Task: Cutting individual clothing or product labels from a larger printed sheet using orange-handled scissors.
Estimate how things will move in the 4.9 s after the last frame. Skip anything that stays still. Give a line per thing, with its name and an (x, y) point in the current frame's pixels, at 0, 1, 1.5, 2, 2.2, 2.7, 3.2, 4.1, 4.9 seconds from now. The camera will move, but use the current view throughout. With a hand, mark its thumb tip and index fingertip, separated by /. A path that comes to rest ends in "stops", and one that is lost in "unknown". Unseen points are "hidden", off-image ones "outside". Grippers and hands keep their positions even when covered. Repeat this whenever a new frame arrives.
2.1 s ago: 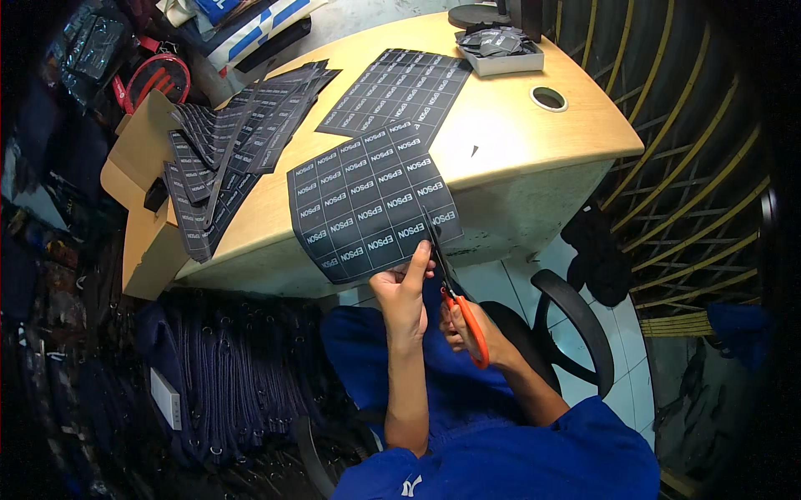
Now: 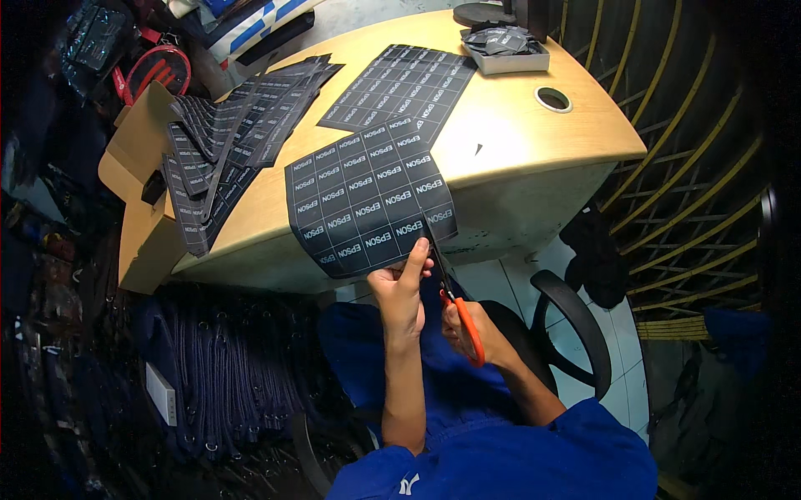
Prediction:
orange-handled scissors: (452, 296) (448, 294) (451, 281) (452, 279) stops
right hand: (445, 305)/(453, 327) (443, 306)/(447, 325) (446, 292)/(441, 307) (448, 283)/(438, 301) (448, 281)/(434, 300) (449, 281)/(442, 304) (449, 281)/(442, 306) stops

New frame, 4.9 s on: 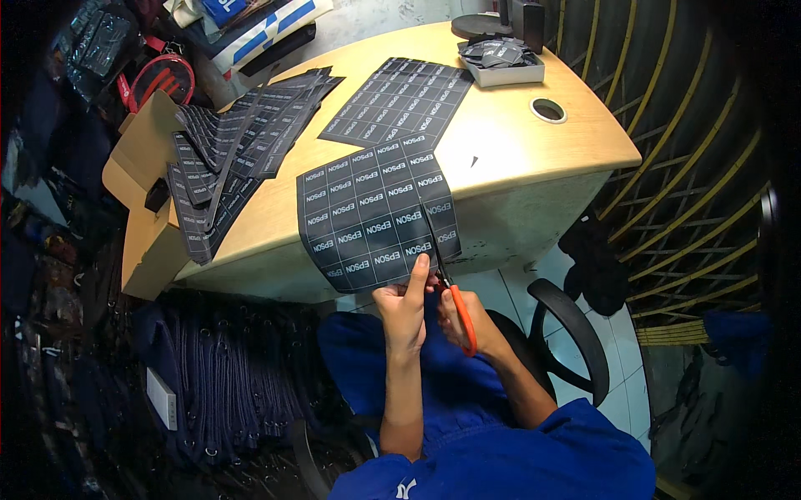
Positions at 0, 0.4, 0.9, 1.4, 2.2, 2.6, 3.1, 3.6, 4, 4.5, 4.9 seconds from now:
orange-handled scissors: (449, 284) (451, 280) (451, 276) (448, 276) (447, 275) (448, 276) (447, 275) (448, 271) (450, 259) stops
left hand: (425, 259)/(424, 260) (429, 266)/(428, 269) (431, 278)/(426, 275) (430, 278)/(427, 277) (428, 279)/(422, 274) (429, 279)/(425, 277) (427, 279)/(422, 276) (427, 282)/(423, 279) (432, 289)/(424, 282) stops
right hand: (443, 289)/(445, 318) (448, 284)/(435, 305) (447, 281)/(431, 307) (444, 279)/(429, 307) (442, 281)/(437, 306) (443, 280)/(438, 307) (443, 279)/(437, 309) (440, 276)/(429, 304) (444, 260)/(433, 293) stops

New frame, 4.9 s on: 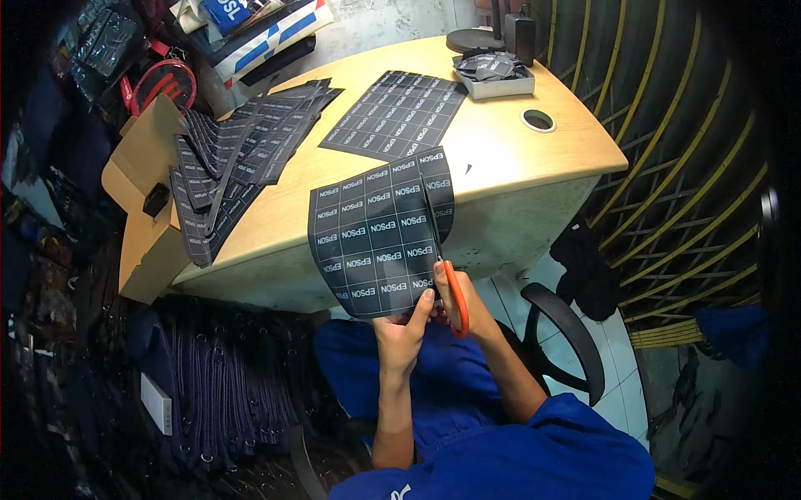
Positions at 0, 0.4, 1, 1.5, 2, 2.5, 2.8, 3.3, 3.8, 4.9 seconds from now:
orange-handled scissors: (444, 261) (442, 261) (442, 261) (441, 259) (441, 252) stops
black EPSON label sheet: (378, 235) (377, 236) (376, 237) (376, 237) (377, 239) (377, 244) (377, 244) (376, 245) (376, 246) (374, 256)
left hand: (430, 292)/(422, 284) (429, 293)/(421, 284) (430, 295)/(422, 287) (428, 294)/(421, 288) (429, 297)/(419, 288) (431, 304)/(424, 297) (431, 304)/(425, 299) (430, 304)/(425, 300) (429, 305)/(421, 298) (421, 316)/(414, 297)
right hand: (440, 260)/(428, 297) (437, 260)/(428, 298) (436, 260)/(431, 301) (436, 259)/(434, 300) (435, 254)/(427, 287) (435, 248)/(433, 279) (433, 246)/(435, 279) (432, 245)/(437, 280) (431, 245)/(441, 281) (434, 251)/(432, 280)

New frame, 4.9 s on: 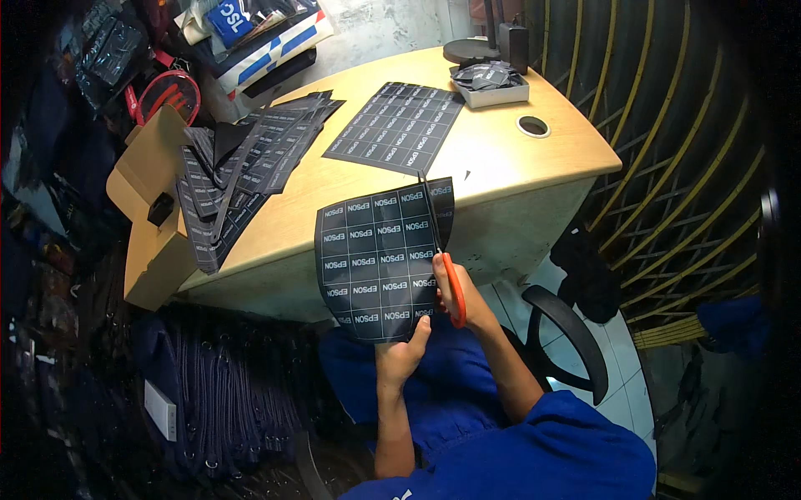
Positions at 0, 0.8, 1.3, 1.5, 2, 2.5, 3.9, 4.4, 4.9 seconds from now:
orange-handled scissors: (443, 252) (444, 253) (445, 252) (445, 252) (444, 253) (445, 253) (446, 258) (498, 272) (470, 275)
black EPSON label sheet: (379, 261) (378, 265) (376, 265) (375, 266) (384, 265) (401, 260) (385, 249) (363, 141) (333, 144)
narrow black EPSON label strip: hidden hidden hidden hidden hidden hidden (446, 214) (303, 143) (216, 139)
left hand: (425, 319)/(418, 300) (419, 319)/(411, 307) (419, 320)/(413, 309) (418, 320)/(412, 309) (437, 369)/(438, 351) (422, 200)/(417, 178) (434, 173)/(426, 174) (293, 136)/(297, 142) (198, 129)/(209, 139)
right hand: (436, 256)/(435, 284) (434, 255)/(438, 287) (435, 255)/(447, 289) (434, 256)/(451, 291) (432, 256)/(446, 290) (434, 256)/(445, 289) (435, 264)/(450, 296) (487, 279)/(494, 311) (459, 286)/(469, 310)

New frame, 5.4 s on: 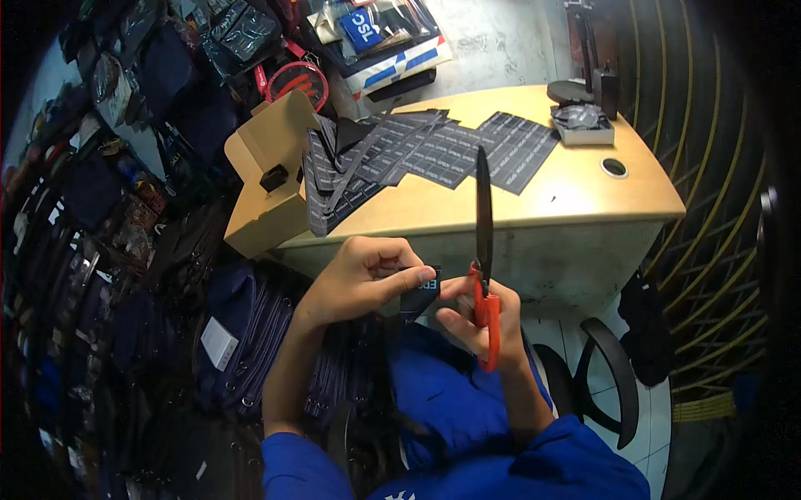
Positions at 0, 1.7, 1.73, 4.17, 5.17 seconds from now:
orange-handled scissors: (484, 272) (463, 352) (462, 357) (448, 376) (448, 375)
narrow black EPSON label strip: (422, 290) (387, 322) (385, 321) hidden (397, 342)
left hand: (425, 273)/(417, 280) (383, 319)/(379, 318) (380, 316)/(375, 315) unknown
right hand: (438, 317)/(448, 296) (455, 396)/(452, 372) (456, 403)/(453, 377) (456, 417)/(443, 398) (456, 419)/(443, 398)

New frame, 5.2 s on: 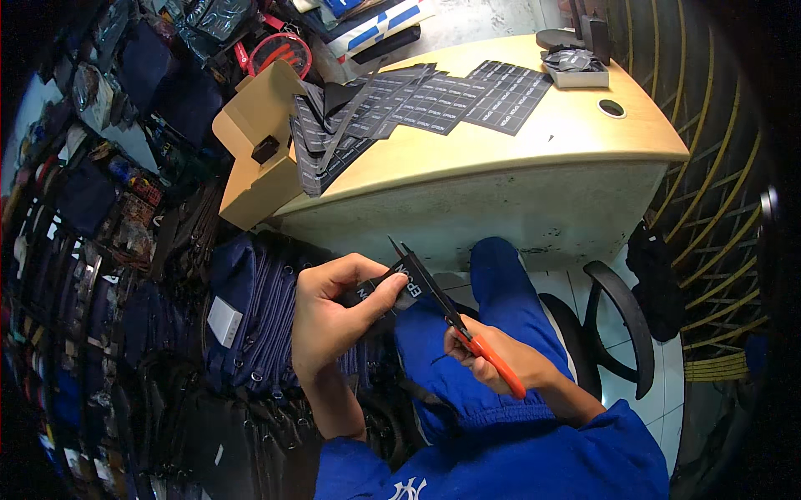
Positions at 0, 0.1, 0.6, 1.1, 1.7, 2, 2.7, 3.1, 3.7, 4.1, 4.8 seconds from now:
orange-handled scissors: (457, 322) (457, 323) (455, 323) (454, 326) (454, 324) (455, 325) (453, 326) (452, 327) (451, 328) (450, 328) (464, 308)
left hand: (399, 281)/(396, 279) (401, 281)/(397, 279) (399, 282)/(393, 281) (396, 283)/(392, 281) (394, 283)/(390, 280) (393, 281)/(389, 278) (390, 282)/(386, 282) (389, 284)/(385, 282) (384, 285)/(381, 282) (383, 286)/(379, 285) (389, 288)/(384, 289)
right hand: (467, 369)/(454, 349) (467, 369)/(454, 349) (458, 362)/(456, 351) (451, 354)/(461, 359) (449, 357)/(464, 360) (452, 359)/(467, 361) (450, 356)/(468, 364) (450, 356)/(470, 365) (449, 358)/(469, 368) (449, 358)/(473, 367) (461, 341)/(470, 353)

